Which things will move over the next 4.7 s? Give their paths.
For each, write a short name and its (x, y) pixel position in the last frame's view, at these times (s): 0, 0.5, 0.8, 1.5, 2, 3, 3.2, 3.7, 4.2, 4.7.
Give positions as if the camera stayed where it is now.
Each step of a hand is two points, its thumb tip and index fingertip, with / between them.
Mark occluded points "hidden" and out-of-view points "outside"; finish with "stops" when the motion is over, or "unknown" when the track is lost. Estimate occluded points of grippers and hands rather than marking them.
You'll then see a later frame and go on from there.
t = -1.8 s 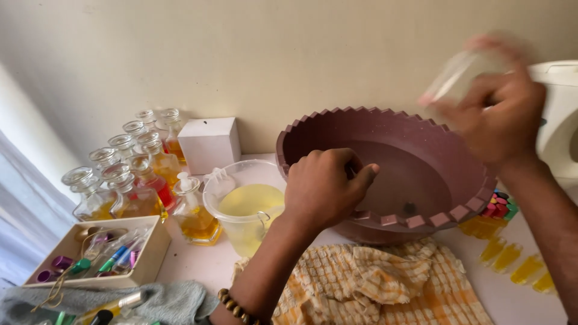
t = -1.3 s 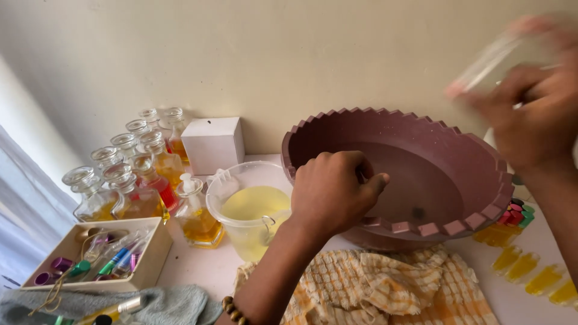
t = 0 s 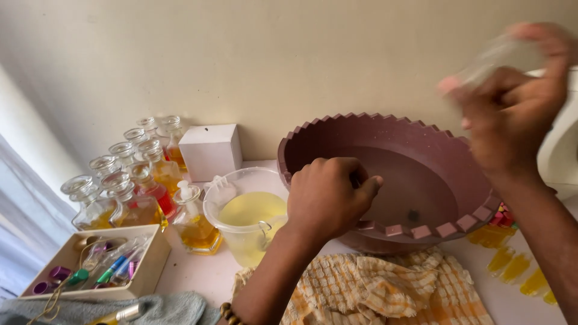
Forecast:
small clear glass vial: (486, 60) (446, 79) (517, 36) (419, 112) (479, 79) (533, 35) (462, 56) (401, 115) (410, 101) (422, 159)
right hand: (443, 80)/(515, 38) (421, 98)/(477, 45) (472, 54)/(541, 13) (412, 131)/(459, 144) (452, 96)/(515, 51) (480, 50)/(566, 2) (433, 82)/(491, 15) (399, 134)/(403, 89) (405, 130)/(415, 76) (437, 156)/(410, 164)

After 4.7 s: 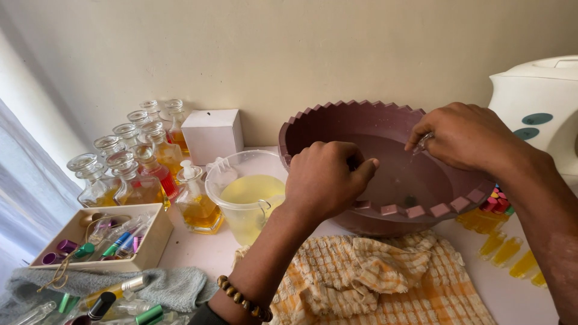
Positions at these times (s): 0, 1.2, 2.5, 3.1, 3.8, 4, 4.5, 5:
small clear glass vial: (423, 144) (416, 187) (385, 157) (371, 148) (378, 135) (389, 139) (385, 140) (372, 138)
left hand: (373, 162)/(359, 174) (372, 164)/(360, 172) (373, 165)/(361, 173) (372, 170)/(358, 169) (370, 164)/(359, 173) (368, 166)/(359, 170) (365, 167)/(363, 170) (371, 161)/(361, 160)
right hand: (437, 142)/(410, 150) (421, 196)/(410, 198) (384, 154)/(382, 160) (378, 153)/(368, 150) (379, 148)/(379, 138) (386, 150)/(385, 140) (383, 150)/(378, 139) (373, 139)/(361, 124)

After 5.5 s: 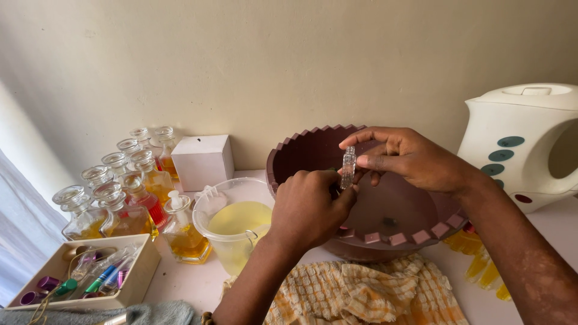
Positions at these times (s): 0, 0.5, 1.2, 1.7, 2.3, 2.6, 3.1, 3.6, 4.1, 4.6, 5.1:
small clear glass vial: (349, 167) (352, 163) (360, 167) (351, 166) (340, 155) (339, 153) (340, 153) (463, 52) (400, 101) (421, 87) (428, 85)
left hand: (353, 186)/(337, 197) (355, 190)/(343, 201) (339, 194)/(338, 208) (351, 187)/(342, 189) (344, 176)/(333, 184) (346, 171)/(329, 192) (347, 170)/(328, 198) (354, 166)/(331, 202) (358, 176)/(341, 199) (356, 183)/(347, 197) (357, 183)/(346, 196)
right hand: (358, 159)/(341, 143) (355, 173)/(348, 159) (362, 173)/(348, 161) (356, 163)/(347, 147) (353, 176)/(336, 120) (354, 183)/(330, 128) (349, 175)/(335, 132) (441, 78)/(482, 33) (385, 125)/(422, 138) (399, 104)/(429, 120) (404, 97)/(436, 127)

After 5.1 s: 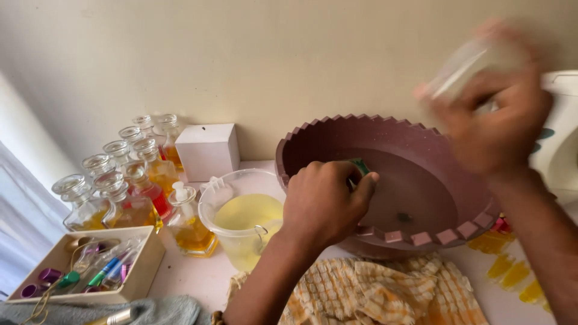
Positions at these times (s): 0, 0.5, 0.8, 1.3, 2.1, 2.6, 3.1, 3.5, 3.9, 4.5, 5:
small clear glass vial: (456, 70) (419, 90) (438, 80) (409, 103) (421, 97) (404, 107) (416, 101) (508, 47) (437, 87) (416, 102) (478, 70)
left hand: (374, 176)/(361, 190) (372, 177)/(359, 197) (370, 178)/(358, 191) (372, 178)/(355, 197) (371, 178)/(358, 197) (372, 177)/(357, 190) (371, 178)/(359, 195) (372, 179)/(359, 193) (372, 179)/(358, 196) (371, 179)/(355, 201) (371, 180)/(354, 201)
right hand: (428, 84)/(463, 117) (404, 116)/(433, 59) (422, 102)/(462, 121) (401, 120)/(443, 133) (410, 118)/(457, 131) (392, 131)/(409, 82) (401, 127)/(449, 132) (459, 61)/(551, 18) (414, 108)/(448, 58) (412, 123)/(451, 130) (474, 89)/(479, 103)

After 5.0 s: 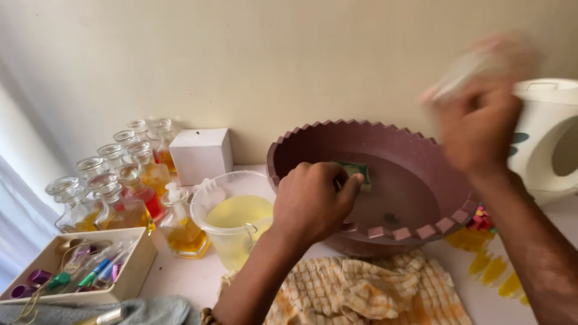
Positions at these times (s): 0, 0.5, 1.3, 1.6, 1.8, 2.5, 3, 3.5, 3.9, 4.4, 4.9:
small clear glass vial: (456, 75) (536, 11) (394, 82) (398, 86) (372, 116) (381, 115) (379, 150) (536, 22) (410, 99) (523, 26) (408, 120)
right hand: (454, 92)/(458, 106) (492, 15)/(521, 89) (390, 105)/(426, 105) (394, 109)/(429, 108) (370, 128)/(388, 131) (376, 137)/(391, 105) (382, 153)/(369, 143) (486, 38)/(572, 3) (389, 131)/(438, 123) (493, 38)/(564, 0) (402, 140)/(420, 99)

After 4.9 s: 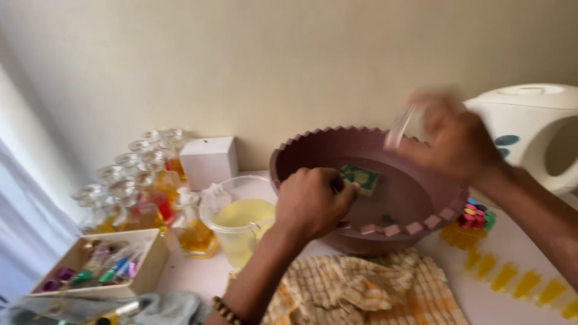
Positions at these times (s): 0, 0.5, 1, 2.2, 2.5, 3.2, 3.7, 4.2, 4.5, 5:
small clear glass vial: (398, 126) (380, 141) (503, 36) (371, 196) (367, 189) (357, 172) (353, 172) (392, 197) (385, 189) (374, 176)
right hand: (394, 144)/(409, 107) (378, 153)/(378, 135) (468, 48)/(533, 33) (374, 206)/(370, 203) (382, 213)/(383, 210) (354, 172)/(346, 159) (352, 169)/(351, 150) (393, 209)/(380, 174) (399, 221)/(396, 212) (376, 173)/(367, 161)

